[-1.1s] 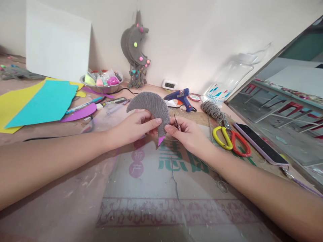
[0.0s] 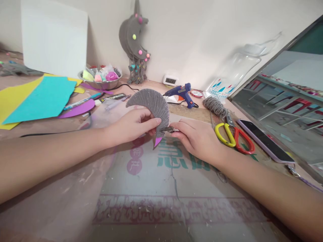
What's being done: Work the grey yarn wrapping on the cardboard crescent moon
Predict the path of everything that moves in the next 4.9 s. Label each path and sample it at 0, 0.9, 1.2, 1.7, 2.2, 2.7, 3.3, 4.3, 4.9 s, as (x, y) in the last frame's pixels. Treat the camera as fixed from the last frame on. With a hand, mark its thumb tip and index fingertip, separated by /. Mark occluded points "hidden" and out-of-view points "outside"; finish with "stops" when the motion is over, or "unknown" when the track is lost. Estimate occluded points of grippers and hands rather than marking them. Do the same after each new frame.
small metal thread snips: (171, 130) (174, 126) (189, 119) (180, 128) (180, 130) (175, 127) (173, 127) stops
left hand: (162, 120)/(153, 133) (163, 119)/(154, 132) (164, 121)/(153, 134) (164, 123)/(151, 135) (164, 123)/(150, 135) (164, 124)/(150, 132) (162, 121)/(150, 130) (162, 120)/(149, 129) (162, 122)/(147, 129)
right hand: (174, 133)/(171, 128) (177, 130)/(174, 125) (175, 124)/(176, 121) (168, 131)/(169, 137) (168, 132)/(171, 139) (174, 133)/(170, 125) (176, 131)/(173, 126) stops

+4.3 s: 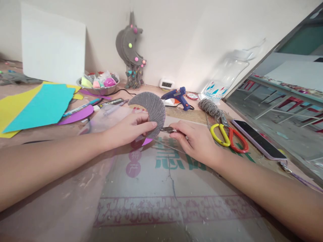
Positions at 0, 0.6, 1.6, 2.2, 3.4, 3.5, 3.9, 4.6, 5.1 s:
grey yarn-wrapped cardboard crescent moon: (156, 108) (157, 108) (158, 108) (159, 110) (167, 106) stops
small metal thread snips: (169, 130) (168, 130) (171, 125) (177, 124) (172, 128) stops
left hand: (158, 123)/(147, 133) (158, 125)/(145, 132) (157, 126)/(149, 132) (157, 129)/(150, 134) (160, 133)/(149, 140) (159, 133)/(148, 140) (159, 135)/(146, 140) (159, 134)/(149, 140) (159, 134)/(146, 139)

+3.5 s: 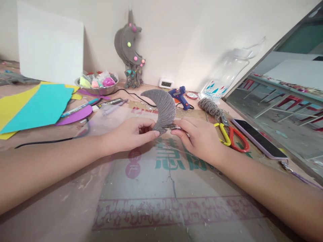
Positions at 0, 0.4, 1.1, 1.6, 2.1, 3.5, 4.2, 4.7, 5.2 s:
small metal thread snips: (172, 128) (172, 129) (172, 129) (170, 128) (171, 128) (180, 125) (178, 125) (177, 126) (179, 120)
right hand: (173, 131)/(173, 125) (172, 132)/(174, 127) (172, 132)/(173, 127) (171, 131)/(172, 129) (171, 132)/(172, 126) (170, 126)/(169, 130) (167, 128)/(169, 134) (167, 129)/(169, 134) (170, 125)/(169, 128)

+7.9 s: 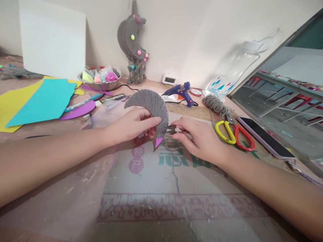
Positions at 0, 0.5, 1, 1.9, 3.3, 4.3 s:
small metal thread snips: (173, 129) (168, 132) stops
right hand: (173, 133)/(171, 126) (169, 136)/(169, 131) (169, 137)/(168, 132) (167, 138)/(168, 133) (166, 137)/(167, 134) (168, 134)/(168, 132)

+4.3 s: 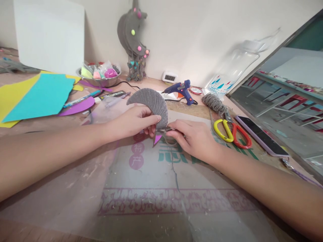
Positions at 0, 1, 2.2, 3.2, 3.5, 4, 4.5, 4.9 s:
grey yarn-wrapped cardboard crescent moon: (157, 103) (171, 96) (161, 103) (158, 102) stops
small metal thread snips: (166, 130) (186, 116) (180, 120) (168, 130) stops
left hand: (162, 118)/(154, 132) (164, 127)/(159, 135) (166, 122)/(155, 132) (162, 120)/(153, 132) stops
right hand: (168, 132)/(168, 130) (174, 119)/(176, 125) (170, 124)/(170, 125) (170, 133)/(169, 129) (169, 134)/(169, 130) (169, 134)/(170, 130) (171, 133)/(169, 128) (168, 134)/(168, 130)

